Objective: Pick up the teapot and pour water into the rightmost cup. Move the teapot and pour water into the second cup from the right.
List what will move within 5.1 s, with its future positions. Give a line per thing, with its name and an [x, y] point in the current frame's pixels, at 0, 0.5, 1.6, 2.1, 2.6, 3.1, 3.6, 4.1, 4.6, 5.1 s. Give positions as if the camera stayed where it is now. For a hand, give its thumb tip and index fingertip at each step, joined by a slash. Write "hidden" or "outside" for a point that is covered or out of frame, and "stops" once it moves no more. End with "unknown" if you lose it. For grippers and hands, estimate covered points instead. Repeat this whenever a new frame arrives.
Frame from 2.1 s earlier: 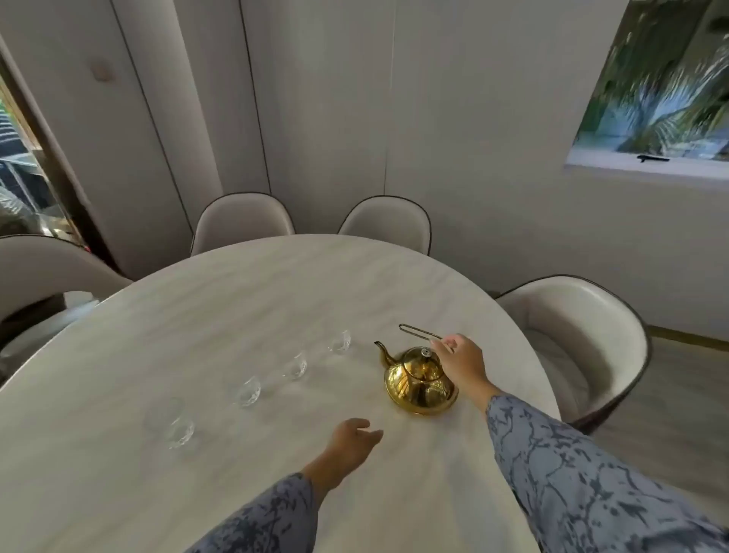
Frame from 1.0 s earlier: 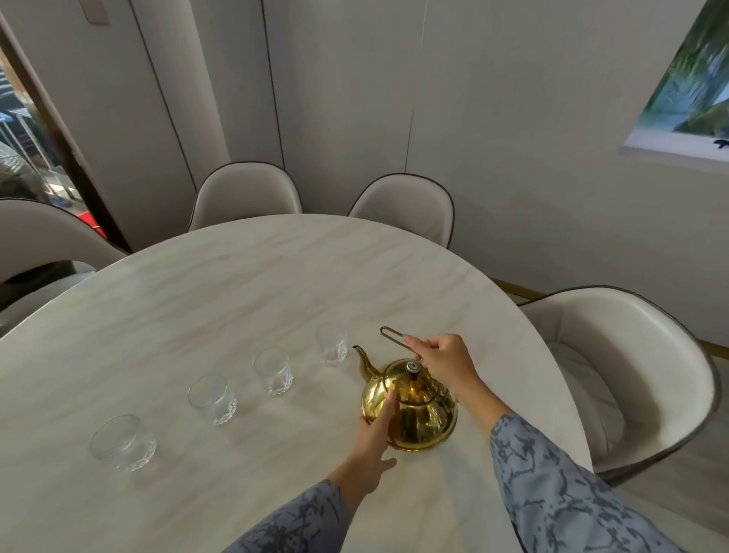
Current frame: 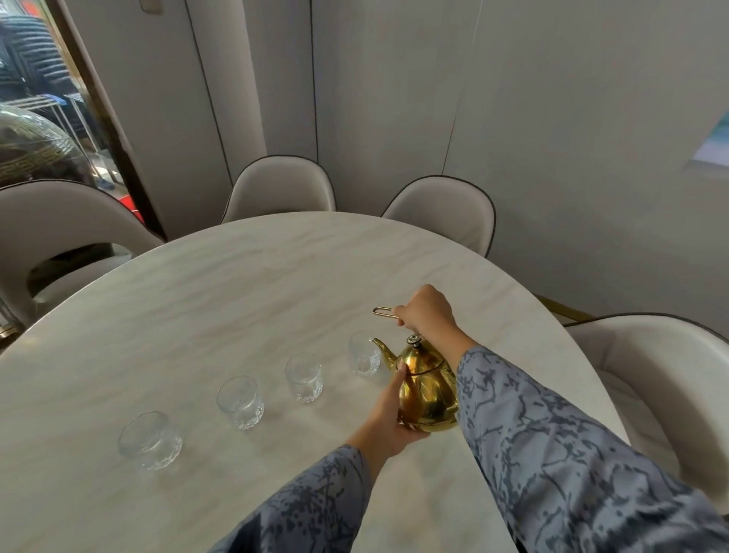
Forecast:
gold metal teapot: [425, 388] [424, 380] [429, 377] [432, 373] [437, 371] [433, 380] [428, 390] [397, 398] [367, 407] [361, 403]
left hand: [414, 364]/[418, 389] [412, 358]/[425, 383] [421, 352]/[423, 382] [424, 349]/[428, 381] [426, 349]/[424, 379] [421, 357]/[418, 387] [412, 361]/[401, 380] [376, 375]/[377, 394] [344, 386]/[347, 403] [344, 384]/[346, 393]
right hand: [396, 311]/[403, 316] [395, 307]/[398, 308] [397, 306]/[401, 303] [400, 301]/[405, 299] [403, 295]/[407, 301] [403, 305]/[407, 309] [401, 310]/[407, 323] [365, 317]/[369, 335] [325, 328]/[336, 337] [318, 325]/[323, 332]

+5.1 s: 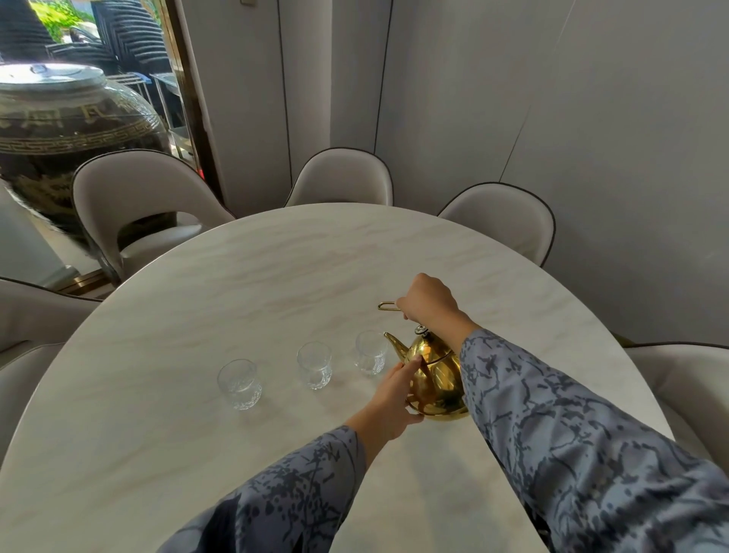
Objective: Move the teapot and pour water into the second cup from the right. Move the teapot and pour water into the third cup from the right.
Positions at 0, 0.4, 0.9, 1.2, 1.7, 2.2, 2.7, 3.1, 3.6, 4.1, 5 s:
gold metal teapot: [435, 377] [437, 377] [442, 373] [443, 371] [445, 368] [447, 365] [442, 380] [435, 388] [408, 398] [371, 400] [358, 384]
left hand: [423, 357]/[418, 368] [426, 357]/[419, 370] [431, 352]/[426, 368] [432, 351]/[427, 368] [436, 348]/[428, 364] [438, 343]/[431, 362] [429, 360]/[419, 367] [420, 367]/[405, 365] [392, 373]/[371, 374] [359, 375]/[355, 389] [349, 359]/[345, 380]
right hand: [405, 302]/[410, 309] [405, 304]/[410, 308] [410, 306]/[412, 307] [407, 305]/[410, 304] [406, 298]/[409, 301] [410, 298]/[413, 299] [412, 307]/[415, 313] [414, 309]/[421, 323] [380, 310]/[397, 321] [342, 312]/[352, 319] [328, 309]/[327, 311]

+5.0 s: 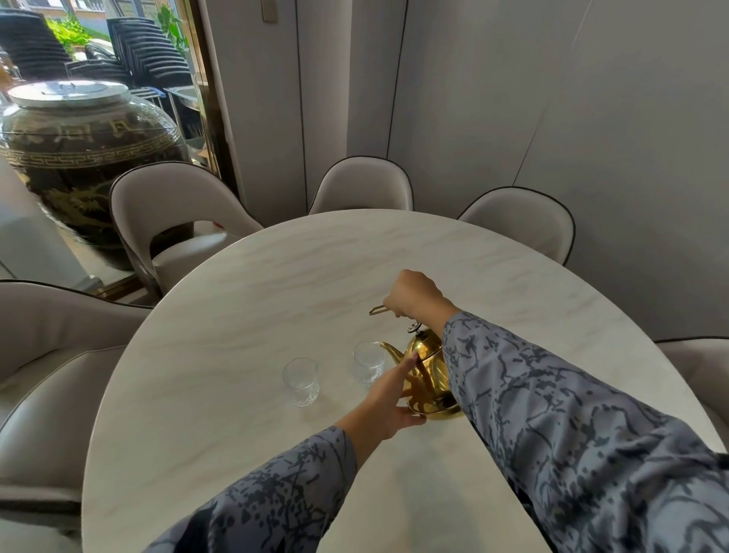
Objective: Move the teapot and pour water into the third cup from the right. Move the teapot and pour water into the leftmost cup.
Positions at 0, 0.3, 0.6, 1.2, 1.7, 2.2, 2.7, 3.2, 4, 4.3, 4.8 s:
gold metal teapot: [431, 375] [430, 374] [430, 373] [435, 372] [434, 373] [436, 379] [431, 397] [389, 402] [359, 400] stops
left hand: [422, 352]/[413, 374] [423, 351]/[412, 372] [424, 352]/[411, 372] [430, 351]/[417, 373] [429, 352]/[415, 372] [425, 357]/[414, 376] [413, 373]/[394, 376] [372, 378]/[354, 382] [345, 379]/[337, 402] [345, 378]/[333, 397] [349, 376]/[336, 395]
right hand: [396, 307]/[399, 308] [395, 306]/[397, 308] [397, 303]/[399, 308] [401, 302]/[403, 307] [402, 301]/[404, 309] [402, 310]/[406, 314] [407, 316]/[416, 328] [357, 317]/[348, 319] [315, 321]/[315, 326] stops

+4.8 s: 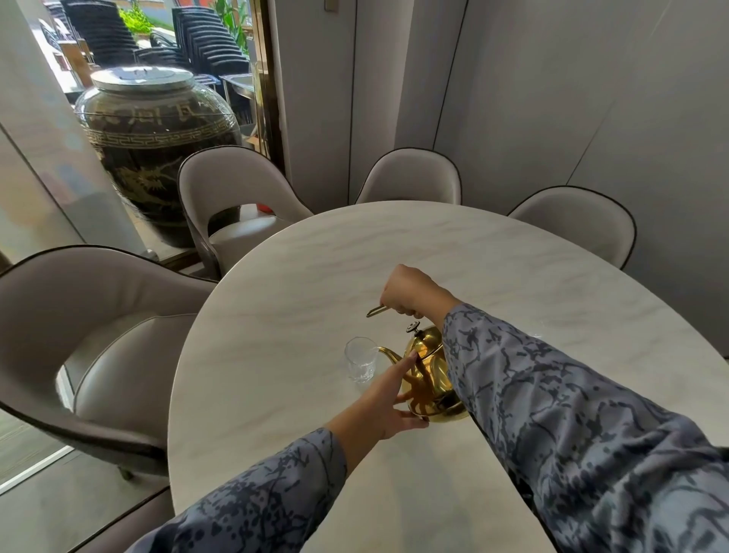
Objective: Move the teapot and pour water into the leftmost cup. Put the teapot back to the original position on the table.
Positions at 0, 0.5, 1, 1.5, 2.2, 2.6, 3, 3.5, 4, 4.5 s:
gold metal teapot: [433, 375] [432, 371] [434, 368] [438, 368] [437, 384] [443, 407] [501, 447] [618, 490] [646, 447] [637, 410]
left hand: [424, 354]/[404, 373] [426, 350]/[407, 370] [429, 348]/[409, 370] [432, 347]/[411, 368] [422, 363]/[410, 375] [429, 386]/[401, 379] [495, 428]/[442, 412] [607, 463]/[553, 457] [634, 430]/[585, 429] [628, 399]/[588, 396]
right hand: [392, 298]/[395, 308] [392, 295]/[395, 303] [392, 294]/[396, 302] [397, 292]/[401, 299] [402, 303]/[393, 309] [430, 328]/[434, 349] [504, 364]/[505, 388] [630, 409]/[636, 439] [661, 382]/[660, 411] [646, 351]/[653, 376]

